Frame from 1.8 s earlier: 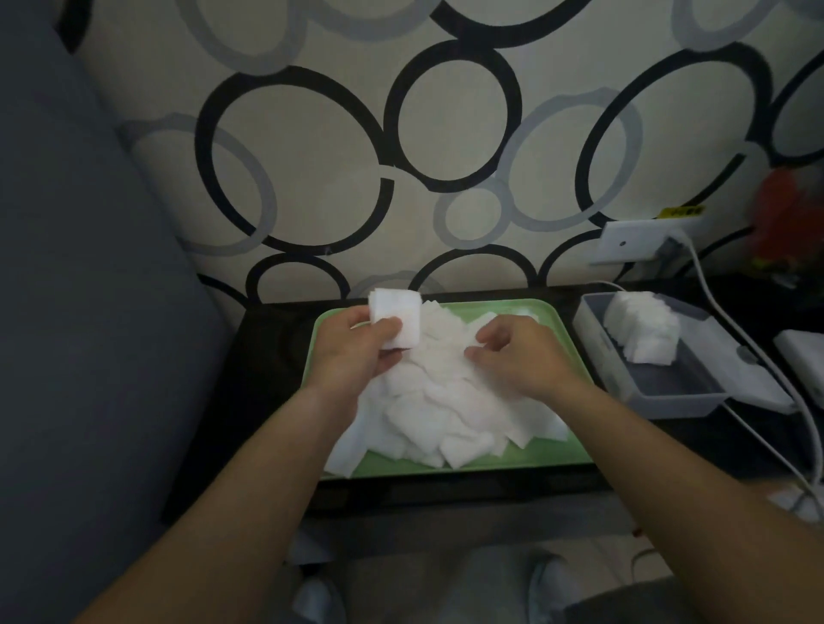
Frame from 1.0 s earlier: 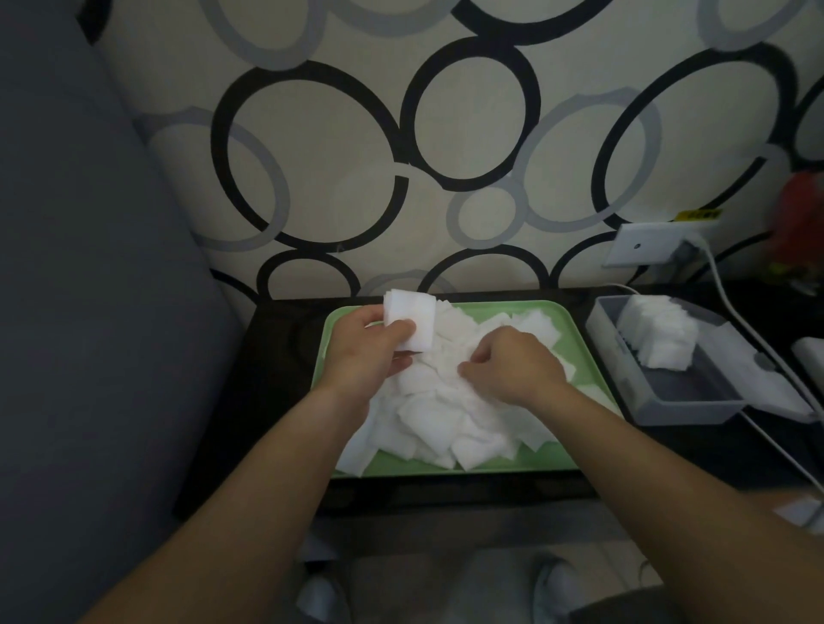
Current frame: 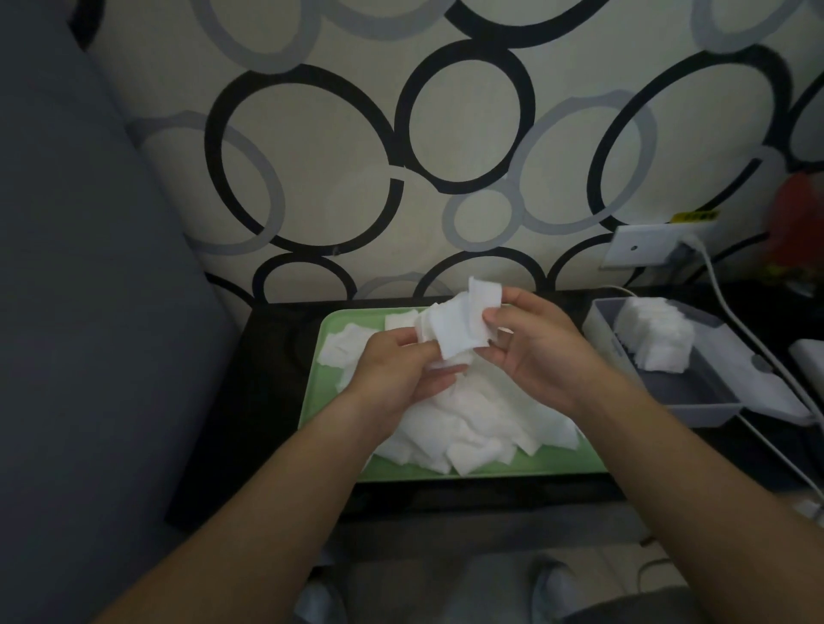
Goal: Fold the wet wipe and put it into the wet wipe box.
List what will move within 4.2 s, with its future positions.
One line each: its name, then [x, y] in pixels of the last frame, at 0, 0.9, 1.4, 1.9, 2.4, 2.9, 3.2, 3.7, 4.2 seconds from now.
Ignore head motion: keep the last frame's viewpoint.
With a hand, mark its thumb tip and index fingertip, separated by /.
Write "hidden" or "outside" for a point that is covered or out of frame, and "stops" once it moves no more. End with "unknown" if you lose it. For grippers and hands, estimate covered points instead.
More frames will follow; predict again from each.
stack of white wet wipes: [431, 332] [440, 335] [443, 331] [420, 341] [382, 338] [400, 343] [420, 345] [432, 348] [451, 355]
white wet wipe: hidden hidden hidden hidden hidden [492, 378] [494, 371] [486, 357] [472, 355]
left hand: [451, 347]/[454, 338] [436, 336]/[442, 334] [452, 333]/[457, 323] [427, 340]/[425, 333] [388, 337]/[386, 323] [403, 339]/[400, 326] [420, 342]/[418, 329] [441, 348]/[441, 337] [444, 332]/[461, 336]
right hand: [484, 315]/[472, 294] [488, 316]/[488, 301] [457, 335]/[462, 321] [443, 339]/[459, 339] [454, 412]/[438, 381] [497, 365]/[470, 339] [506, 354]/[490, 334] [489, 350]/[475, 319] [467, 352]/[479, 313]

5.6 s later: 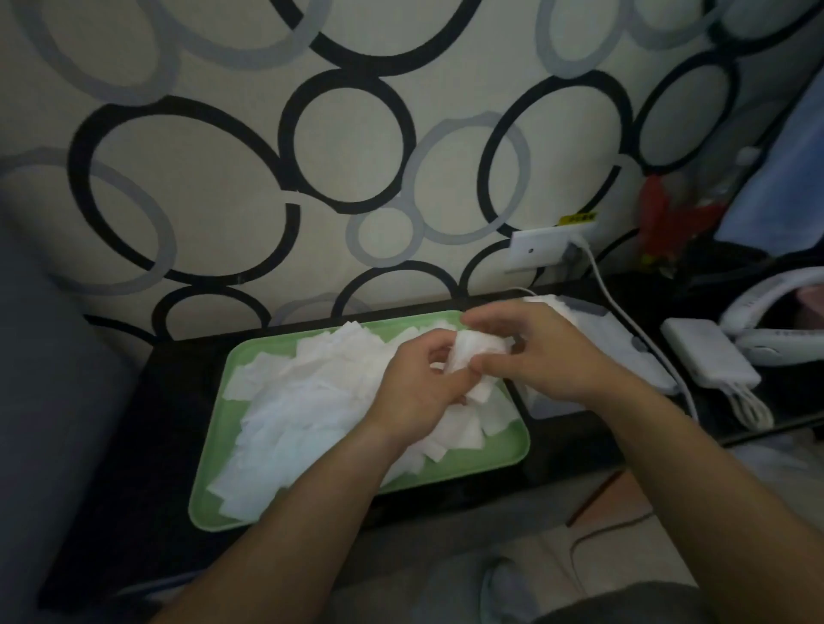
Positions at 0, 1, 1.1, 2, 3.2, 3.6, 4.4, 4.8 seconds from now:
stack of white wet wipes: [476, 356] [563, 349] [567, 375] stops
stack of white wet wipes: hidden hidden hidden hidden [418, 354] [434, 360] [388, 363] [400, 376]
white wet wipe: hidden hidden hidden hidden [461, 337] [438, 358] hidden hidden
left hand: [482, 365]/[479, 348] [542, 369]/[538, 358] [523, 357]/[523, 349] [422, 354]/[431, 350] [414, 337]/[422, 337] [417, 343]/[435, 340] [386, 353]/[390, 353] [403, 364]/[405, 359]
right hand: [473, 363]/[460, 323] [572, 331]/[548, 312] [576, 331]/[551, 310] [492, 405]/[464, 366] [472, 334]/[461, 320] [440, 354]/[443, 333] [455, 411]/[459, 388] [444, 367]/[435, 334]

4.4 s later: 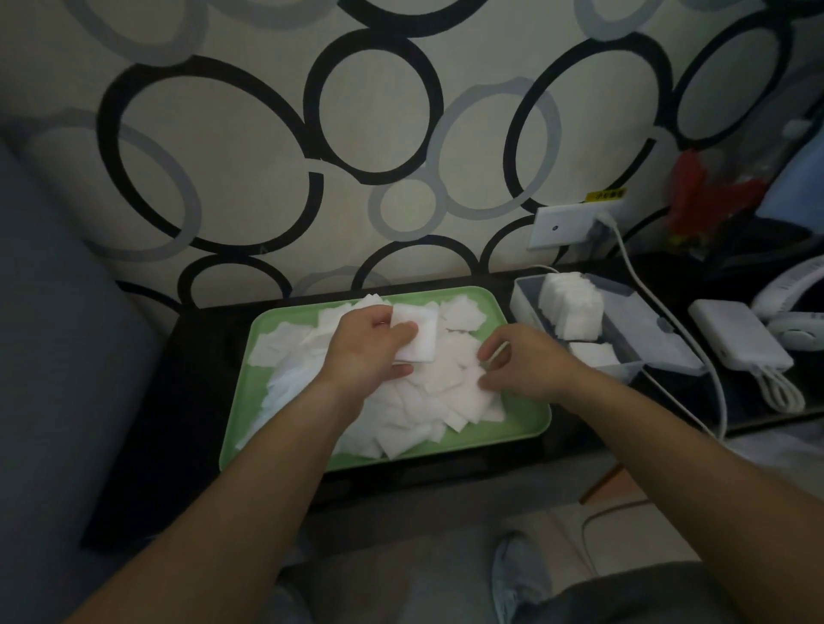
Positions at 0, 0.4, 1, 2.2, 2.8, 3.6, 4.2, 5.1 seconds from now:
stack of white wet wipes: [413, 332] [425, 346] [418, 344] [284, 329] [338, 328] [270, 321] [272, 320] [307, 326]
white wet wipe: hidden [463, 349] [421, 344] hidden hidden hidden hidden hidden
left hand: [411, 322]/[415, 322] [428, 334]/[430, 329] [400, 314]/[420, 324] [281, 324]/[280, 311] [336, 321]/[343, 307] [265, 318]/[267, 308] [264, 317]/[267, 307] [311, 329]/[317, 315]
right hand: [478, 382]/[482, 360] [471, 336]/[462, 303] [426, 329]/[433, 299] [365, 318]/[361, 321] [342, 318]/[348, 305] [355, 336]/[342, 326] [333, 321]/[333, 325] [333, 314]/[327, 300]

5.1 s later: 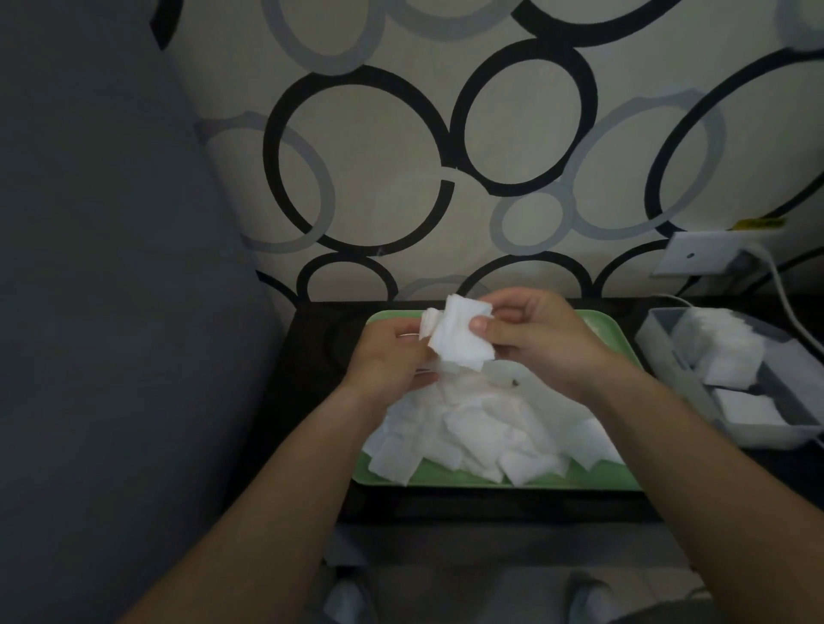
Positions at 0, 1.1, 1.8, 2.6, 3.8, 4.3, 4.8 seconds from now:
stack of white wet wipes: [748, 408] [748, 408] [748, 408] [748, 408] [748, 408] [766, 411] [773, 414]
stack of white wet wipes: [438, 335] [427, 353] [421, 356] [468, 365] [822, 322] outside outside
left hand: [443, 338]/[447, 324] [427, 349]/[427, 333] [420, 351]/[419, 338] [456, 341]/[462, 338] [737, 368]/[773, 379] [753, 410]/[759, 396] [756, 428]/[762, 397]
right hand: [473, 327]/[469, 312] [473, 419]/[447, 400] [488, 360]/[492, 357] [473, 367]/[485, 331] [815, 321]/[809, 312] outside outside

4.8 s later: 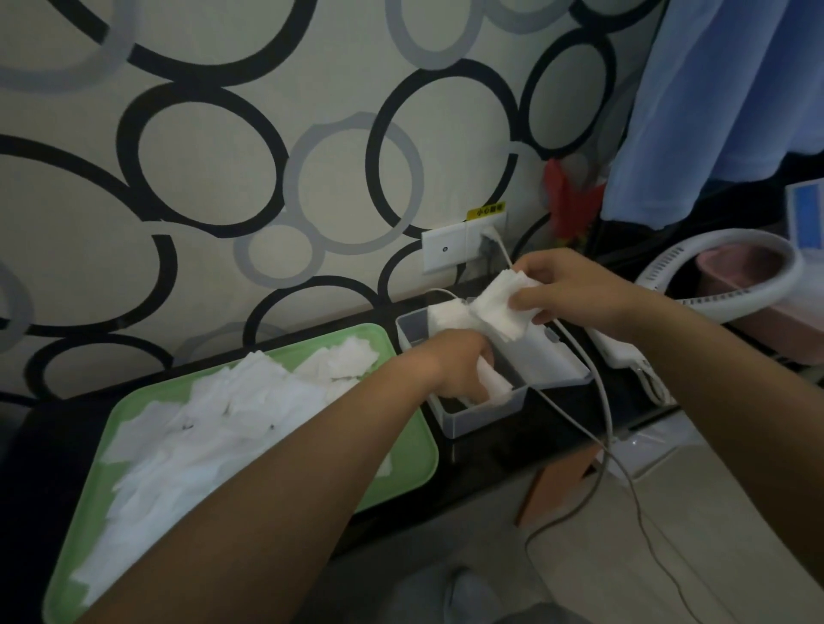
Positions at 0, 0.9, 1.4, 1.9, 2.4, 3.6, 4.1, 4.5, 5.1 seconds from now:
stack of white wet wipes: [493, 381] [473, 363] [470, 364] [470, 364] [470, 364] hidden hidden hidden hidden
stack of white wet wipes: [505, 304] [486, 373] stops
stack of white wet wipes: hidden hidden hidden hidden hidden [296, 385] [226, 392] [217, 395] [234, 408]
left hand: [485, 398]/[488, 368] [478, 348]/[468, 342] [436, 349]/[441, 339] [365, 355]/[366, 355] [288, 386]/[292, 382] [292, 383]/[275, 340] [224, 383]/[218, 374] [213, 387]/[208, 376] [237, 394]/[243, 385]
right hand: [509, 302]/[503, 293] [487, 366]/[470, 355] [498, 349]/[481, 350] [443, 331]/[436, 338] [345, 389]/[352, 382] [305, 378]/[291, 334] [304, 417]/[312, 405] [297, 427]/[302, 405] [261, 390]/[249, 355]

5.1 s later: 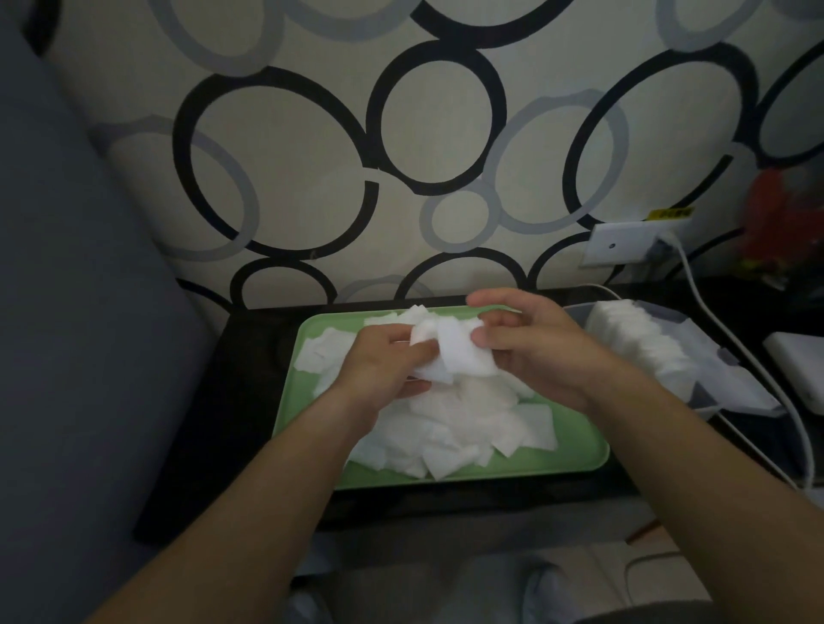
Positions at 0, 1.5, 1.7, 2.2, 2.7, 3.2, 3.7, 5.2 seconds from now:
stack of white wet wipes: [431, 350] [433, 337] [432, 337] [436, 342] [431, 343] [448, 350] [493, 350] [493, 333]
white wet wipe: hidden hidden hidden hidden hidden [501, 326] [498, 346] hidden
left hand: [440, 338]/[440, 331] [429, 330]/[428, 317] [429, 331]/[427, 318] [433, 337]/[430, 324] [427, 339]/[429, 325] [444, 343]/[440, 332] [480, 325]/[497, 330] [487, 329]/[486, 317]
right hand: [471, 339]/[464, 305] [492, 384]/[500, 369] [509, 381]/[506, 357] [504, 361]/[500, 340] [481, 384]/[484, 376] [520, 320]/[518, 313] [505, 339]/[508, 333] [491, 333]/[497, 331]

